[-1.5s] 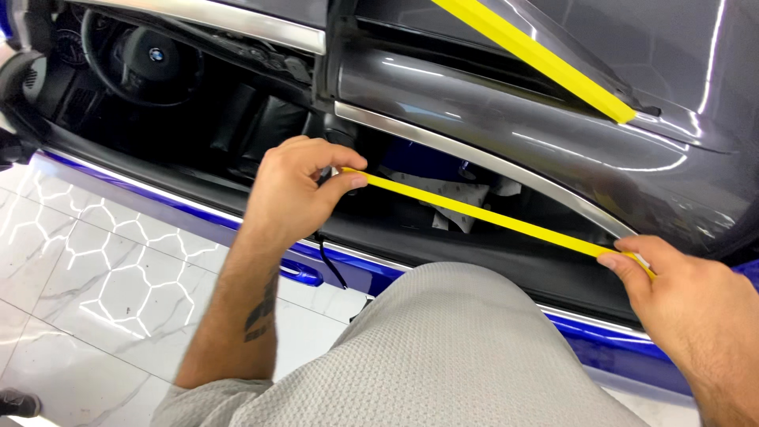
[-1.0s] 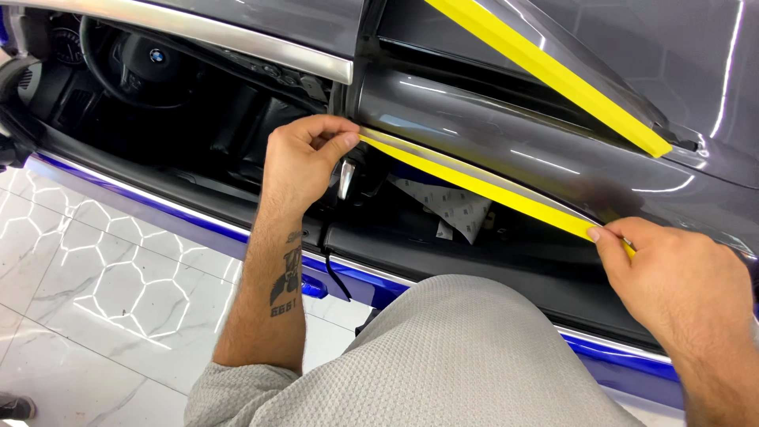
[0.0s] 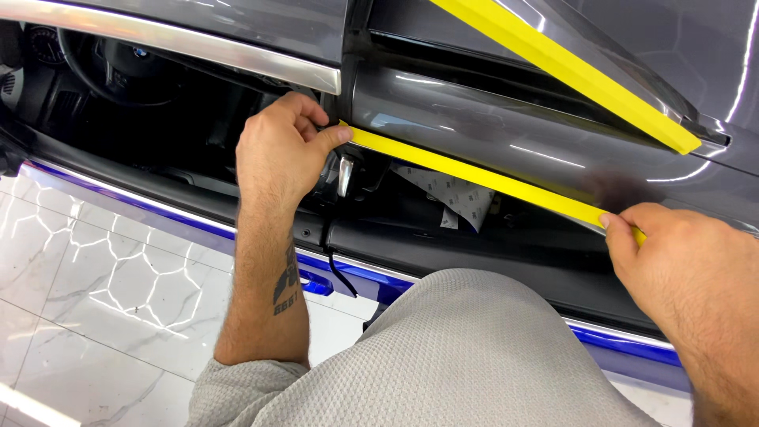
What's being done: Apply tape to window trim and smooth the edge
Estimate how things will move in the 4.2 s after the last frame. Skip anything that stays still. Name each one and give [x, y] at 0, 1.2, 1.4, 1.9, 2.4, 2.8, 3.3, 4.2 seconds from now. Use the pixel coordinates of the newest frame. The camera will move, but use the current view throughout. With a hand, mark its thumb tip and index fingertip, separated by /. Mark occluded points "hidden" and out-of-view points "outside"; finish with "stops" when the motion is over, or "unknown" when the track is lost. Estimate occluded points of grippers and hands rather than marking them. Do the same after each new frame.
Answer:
yellow masking tape roll: [638, 236] [717, 281] [704, 253] [709, 262] [709, 283] [679, 266] [676, 260] outside
long yellow tape strip: [477, 176] [505, 185] [502, 179] [505, 180] [513, 185] [504, 180] [501, 179] [546, 196]
left hand: [350, 132]/[327, 130] [429, 180]/[435, 162] [442, 190]/[451, 169] [473, 202]/[489, 177] [485, 202]/[501, 179] [507, 209]/[531, 188] [518, 213]/[557, 203] [595, 244]/[634, 232]
right hand: [620, 217]/[634, 235] [685, 266]/[682, 254] [682, 238]/[685, 245] [686, 250]/[682, 255] [693, 271]/[674, 278] [675, 254]/[669, 269] [680, 252]/[670, 267] [752, 342]/[735, 320]

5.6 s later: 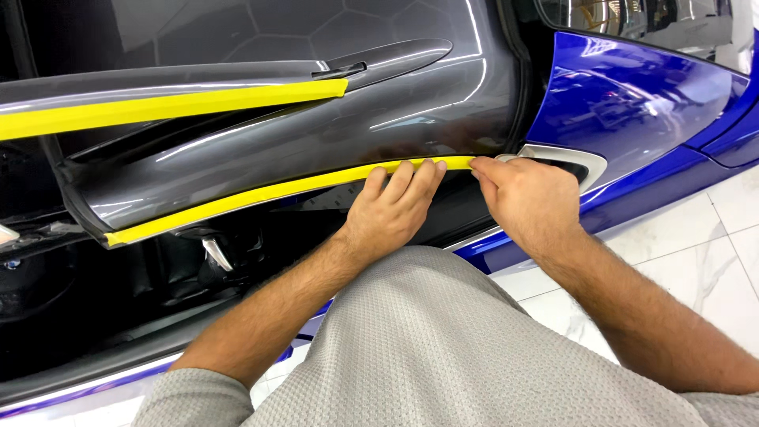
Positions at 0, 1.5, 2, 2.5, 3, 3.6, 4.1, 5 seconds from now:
yellow masking tape roll: [505, 160] [550, 168] [557, 172] [570, 172] [560, 176] [550, 181] [551, 186] [542, 183]
long yellow tape strip: [291, 187] [316, 180] [328, 179] [331, 178] [331, 178] [317, 181] [294, 199] [320, 185]
left hand: [425, 192]/[440, 166] [465, 183]/[488, 162] [483, 181]/[506, 159] [483, 183]/[509, 161] [480, 179]/[509, 159] [472, 177]/[503, 156] [487, 176]/[492, 159] [499, 160]/[491, 157]
right hand: [481, 179]/[479, 162] [536, 180]/[523, 167] [539, 180]/[529, 171] [544, 179]/[532, 171] [531, 175]/[531, 168] [517, 187]/[515, 180] [523, 181]/[523, 175] [517, 171]/[518, 166]

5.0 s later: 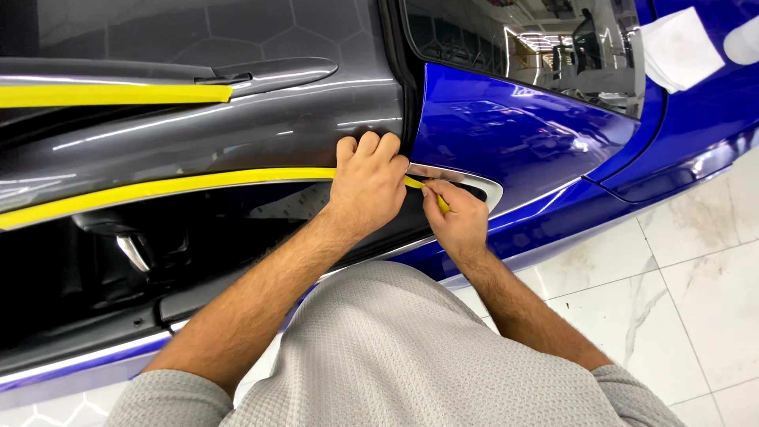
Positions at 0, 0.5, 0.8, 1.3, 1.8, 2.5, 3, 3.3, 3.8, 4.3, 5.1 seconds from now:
yellow masking tape roll: [445, 202] [445, 197] [445, 197] [436, 192] [448, 231] [461, 219] [464, 212] [465, 212] [449, 226] [437, 242] [436, 246]
left hand: [403, 176]/[395, 173] [401, 176]/[397, 172] [400, 177]/[395, 174] [402, 173]/[395, 174] [409, 174]/[405, 166] [399, 176]/[392, 177] [385, 182]/[384, 175] [318, 184]/[322, 176] [150, 189]/[163, 186] [18, 212]/[34, 202] [247, 183]/[240, 171]
right hand: [423, 189]/[424, 184] [426, 189]/[426, 185] [426, 191]/[426, 187] [415, 203]/[413, 202] [432, 250]/[428, 245] [446, 231]/[444, 228] [451, 223]/[448, 220] [454, 223]/[453, 220] [445, 234]/[441, 230] [432, 249]/[432, 241] [424, 253]/[424, 249]

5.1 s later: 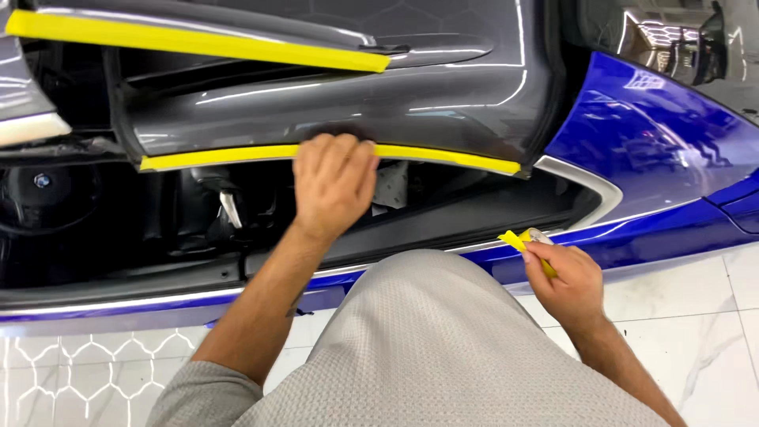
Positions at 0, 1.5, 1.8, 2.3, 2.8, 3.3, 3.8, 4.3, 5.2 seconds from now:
yellow masking tape roll: [537, 247] [570, 225] [574, 231] [574, 230] [576, 230] [579, 229] [568, 224] [566, 224] [538, 216]
left hand: [372, 156]/[370, 143] [519, 170]/[520, 160] [515, 169]/[526, 162] [519, 167]/[527, 168] [532, 185]/[524, 171] [521, 163]/[518, 161] [521, 160]/[514, 162] [515, 163]/[512, 169] [438, 182]/[426, 140]
right hand: [523, 252]/[524, 248] [557, 233]/[555, 229] [562, 236]/[560, 233] [562, 236]/[561, 232] [562, 235]/[562, 231] [567, 234]/[566, 228] [556, 229]/[555, 224] [558, 231]/[555, 223] [535, 224]/[531, 218]

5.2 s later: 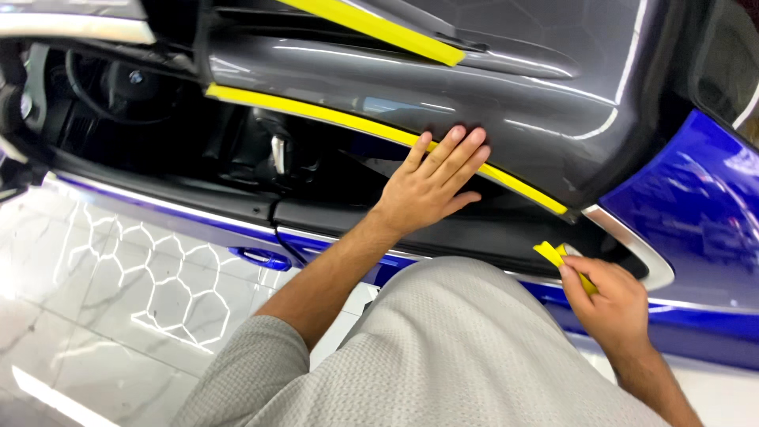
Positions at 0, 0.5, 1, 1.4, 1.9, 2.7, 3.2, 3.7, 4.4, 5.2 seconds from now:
yellow masking tape roll: [574, 263] [541, 255] [514, 265] [511, 256] [498, 241] [449, 236] [485, 225] [364, 197] [271, 211] [270, 202]
left hand: [481, 193]/[482, 149] [298, 127]/[218, 93] [208, 99]/[210, 82] [220, 93]/[225, 89] [246, 123]/[227, 101] [314, 101]/[310, 99] [433, 220]/[436, 160] [366, 227]/[378, 215] [270, 219]/[282, 218] [269, 209]/[281, 208]
right hand: [567, 270]/[565, 263] [535, 260]/[534, 252] [510, 269]/[510, 259] [507, 261]/[508, 250] [496, 246]/[495, 237] [443, 247]/[443, 226] [483, 246]/[482, 217] [368, 243]/[404, 158] [424, 37]/[422, 42] outside

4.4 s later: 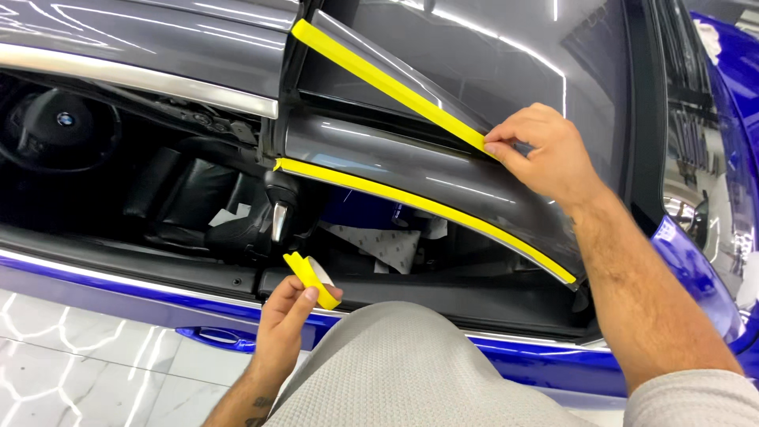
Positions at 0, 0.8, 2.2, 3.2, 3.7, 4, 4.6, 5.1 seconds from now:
yellow masking tape roll: [315, 281] [302, 271] [323, 272] [319, 271] [318, 269] [316, 266] [291, 255] [267, 247]
left hand: [316, 290]/[325, 289] [304, 278]/[313, 277] [325, 281]/[329, 283] [321, 280]/[326, 284] [320, 277]/[325, 277] [317, 274]/[323, 276] [292, 262]/[298, 266] [268, 254]/[274, 258]
right hand: [490, 141]/[489, 144] [331, 45]/[338, 54] [496, 157]/[509, 163] [507, 162]/[509, 163] [493, 147]/[495, 155] [464, 126]/[472, 136] [386, 77]/[397, 86] [351, 44]/[353, 58]

